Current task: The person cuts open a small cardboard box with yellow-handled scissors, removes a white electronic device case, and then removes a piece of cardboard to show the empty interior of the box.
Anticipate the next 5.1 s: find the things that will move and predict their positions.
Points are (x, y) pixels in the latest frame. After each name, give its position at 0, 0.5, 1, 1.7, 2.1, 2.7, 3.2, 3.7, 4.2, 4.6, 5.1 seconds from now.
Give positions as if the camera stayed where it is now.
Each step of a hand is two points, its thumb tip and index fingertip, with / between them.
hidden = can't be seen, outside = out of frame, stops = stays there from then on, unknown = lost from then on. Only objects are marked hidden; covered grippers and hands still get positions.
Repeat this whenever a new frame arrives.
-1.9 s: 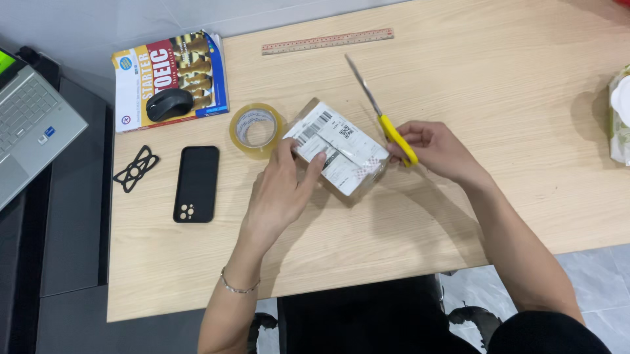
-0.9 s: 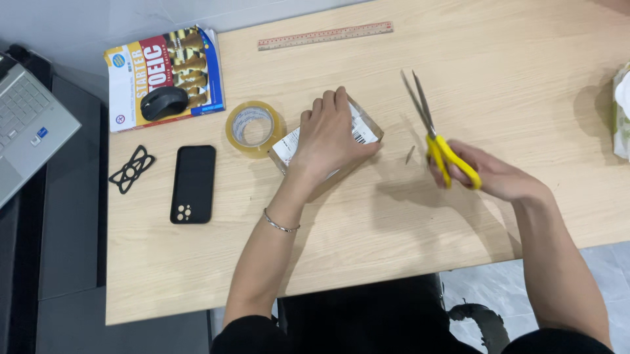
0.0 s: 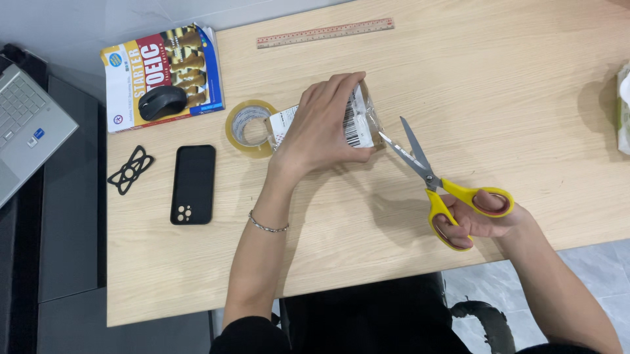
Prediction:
small cardboard box: (325, 131) (328, 129) (331, 132) (334, 132) (346, 128) (348, 131) (338, 129) (339, 123) (335, 123) (336, 121) (341, 121)
yellow-handled scissors: (435, 184) (421, 184) (403, 163) (403, 155) (443, 126) (433, 103) (432, 158) (423, 213) (399, 202) (385, 196) (385, 192)
left hand: (377, 152)/(363, 75) (377, 149)/(367, 73) (376, 157)/(371, 77) (376, 160)/(372, 81) (376, 175)/(401, 106) (395, 177)/(360, 102) (355, 169)/(336, 117) (358, 167)/(344, 163) (350, 164)/(350, 165) (348, 174)/(352, 165) (350, 175)/(352, 165)
right hand: (484, 196)/(442, 223) (452, 203)/(424, 220) (426, 178)/(402, 194) (431, 168)/(409, 188) (448, 159)/(448, 166) (428, 132)/(435, 134) (449, 183)/(435, 196) (457, 230)/(443, 249) (424, 223)/(415, 241) (401, 210)/(398, 237) (399, 204)/(394, 231)

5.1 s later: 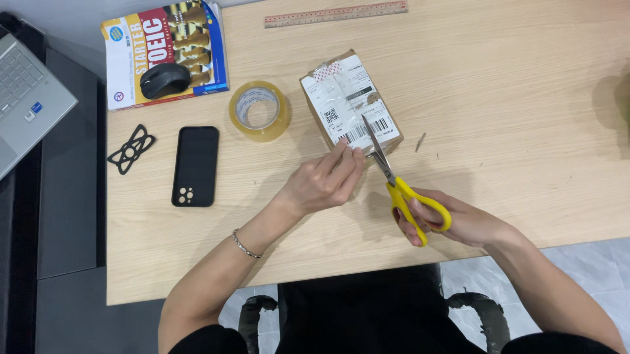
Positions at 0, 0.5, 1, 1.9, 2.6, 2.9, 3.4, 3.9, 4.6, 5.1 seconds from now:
small cardboard box: (350, 106) (351, 106) (350, 107) (352, 110) (357, 111) (355, 111) (353, 111) (362, 115) stops
yellow-handled scissors: (393, 181) (391, 179) (390, 181) (385, 180) (384, 182) (384, 182) (385, 179) (390, 159) (394, 156) (396, 144)
left hand: (357, 162)/(360, 152) (359, 163)/(361, 153) (356, 164)/(359, 154) (361, 165)/(361, 157) (366, 171)/(361, 160) (362, 170)/(358, 160) (364, 159)/(358, 138) (361, 162)/(361, 150) (365, 166)/(361, 157) (370, 166)/(360, 160)
right hand: (406, 193)/(399, 221) (403, 193)/(397, 220) (402, 196)/(398, 222) (402, 190)/(388, 217) (404, 196)/(387, 221) (400, 198)/(389, 221) (397, 196)/(391, 215) (411, 168)/(397, 197) (423, 158)/(400, 192) (426, 142)/(403, 178)

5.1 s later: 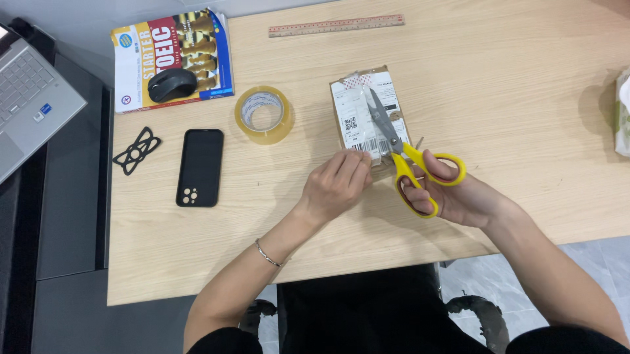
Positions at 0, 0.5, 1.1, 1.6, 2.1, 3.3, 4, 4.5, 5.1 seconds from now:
small cardboard box: (369, 120) (371, 121) (370, 120) (375, 122) (373, 121) (373, 124) (373, 125) (378, 126) (348, 111)
yellow-handled scissors: (397, 147) (392, 145) (394, 139) (392, 127) (383, 119) (385, 116) (380, 117) (418, 99) (422, 99)
left hand: (372, 166)/(362, 161) (374, 168)/(365, 161) (376, 168)/(365, 166) (379, 171)/(368, 167) (377, 169)/(368, 163) (376, 170)/(369, 164) (375, 174)/(370, 169) (356, 165)/(354, 161) (292, 114)/(294, 117)
right hand: (425, 144)/(403, 179) (412, 150)/(397, 182) (408, 141)/(403, 181) (404, 130)/(401, 162) (401, 118)/(395, 153) (400, 112)/(396, 145) (399, 107)/(394, 143) (437, 106)/(428, 136) (438, 118)/(442, 117)

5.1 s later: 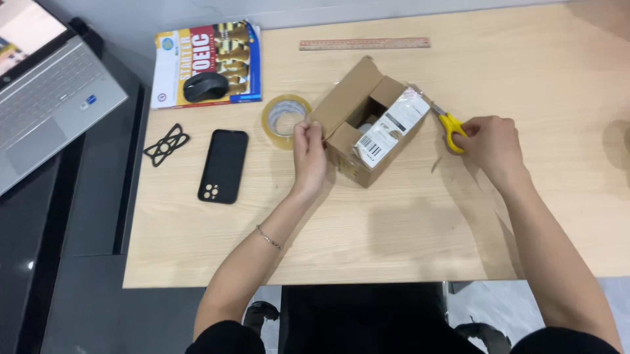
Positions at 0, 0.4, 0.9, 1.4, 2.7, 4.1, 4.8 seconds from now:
small cardboard box: (368, 123) (372, 118) (374, 124) (385, 140) (396, 138) stops
yellow-handled scissors: (443, 116) (433, 118) (487, 88) stops
white earbuds case: (366, 127) (366, 127) (366, 127) (366, 127) (387, 151) (267, 170) (268, 177)
left hand: (313, 122)/(315, 125) (316, 110)/(328, 105) (342, 124)/(331, 99) (367, 142)/(343, 99) (371, 151)/(390, 139) (281, 184)/(270, 154) (311, 155)/(307, 129)
right hand: (456, 136)/(459, 136) (445, 136)/(455, 134) (382, 161)/(386, 114) (391, 184)/(396, 173) (448, 146)/(473, 104) (441, 142)/(451, 117) (440, 112)/(449, 85)

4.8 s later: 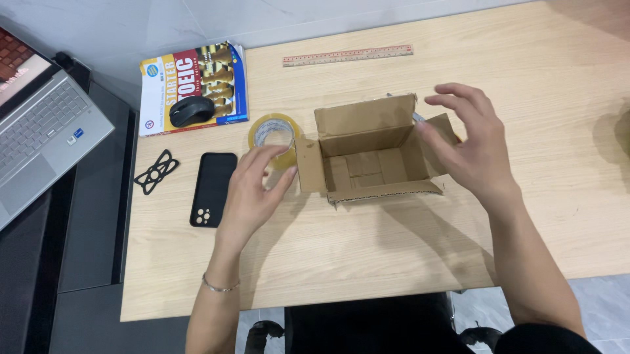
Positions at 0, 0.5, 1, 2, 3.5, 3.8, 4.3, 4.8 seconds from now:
small cardboard box: (374, 152) (375, 153) (374, 150) (382, 148) (373, 122) (363, 138) (378, 160) (371, 161)
left hand: (296, 176)/(290, 150) (350, 136)/(341, 113) (339, 139)/(340, 98) (337, 119)/(338, 113) (305, 114)/(312, 107) (302, 123)/(316, 115) (336, 161)/(351, 155) (309, 215)/(319, 221)
right hand: (419, 126)/(426, 100) (375, 134)/(373, 99) (380, 131)/(378, 96) (404, 116)/(401, 108) (418, 71)/(417, 85) (412, 87)/(410, 84) (424, 176)/(404, 111) (407, 193)/(391, 119)

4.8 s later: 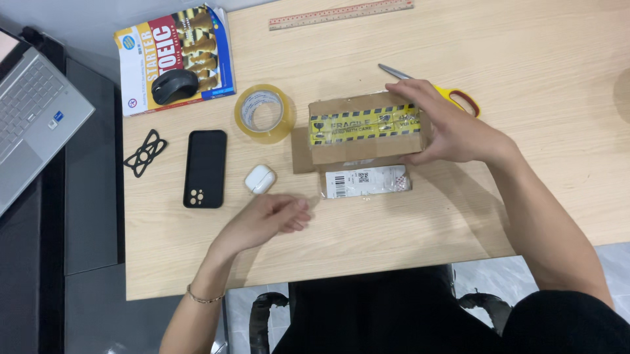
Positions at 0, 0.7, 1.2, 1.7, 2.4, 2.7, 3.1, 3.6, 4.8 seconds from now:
yellow-handled scissors: (433, 89) (429, 89) (453, 98) (460, 180) (466, 188) (475, 185) (469, 175) (472, 176) (428, 160)
left hand: (301, 196)/(313, 200) (403, 157)/(393, 90) (402, 164)/(382, 98) (407, 155)/(386, 93) (407, 163)/(391, 95) (407, 158)/(391, 92) (407, 143)/(392, 84) (409, 143)/(395, 80) (403, 147)/(392, 79)
right hand: (405, 169)/(386, 88) (447, 114)/(447, 96) (467, 132)/(457, 132) (513, 204)/(466, 236) (518, 207)/(475, 245) (528, 204)/(484, 242) (521, 190)/(480, 227) (525, 191)/(479, 228) (455, 182)/(433, 203)

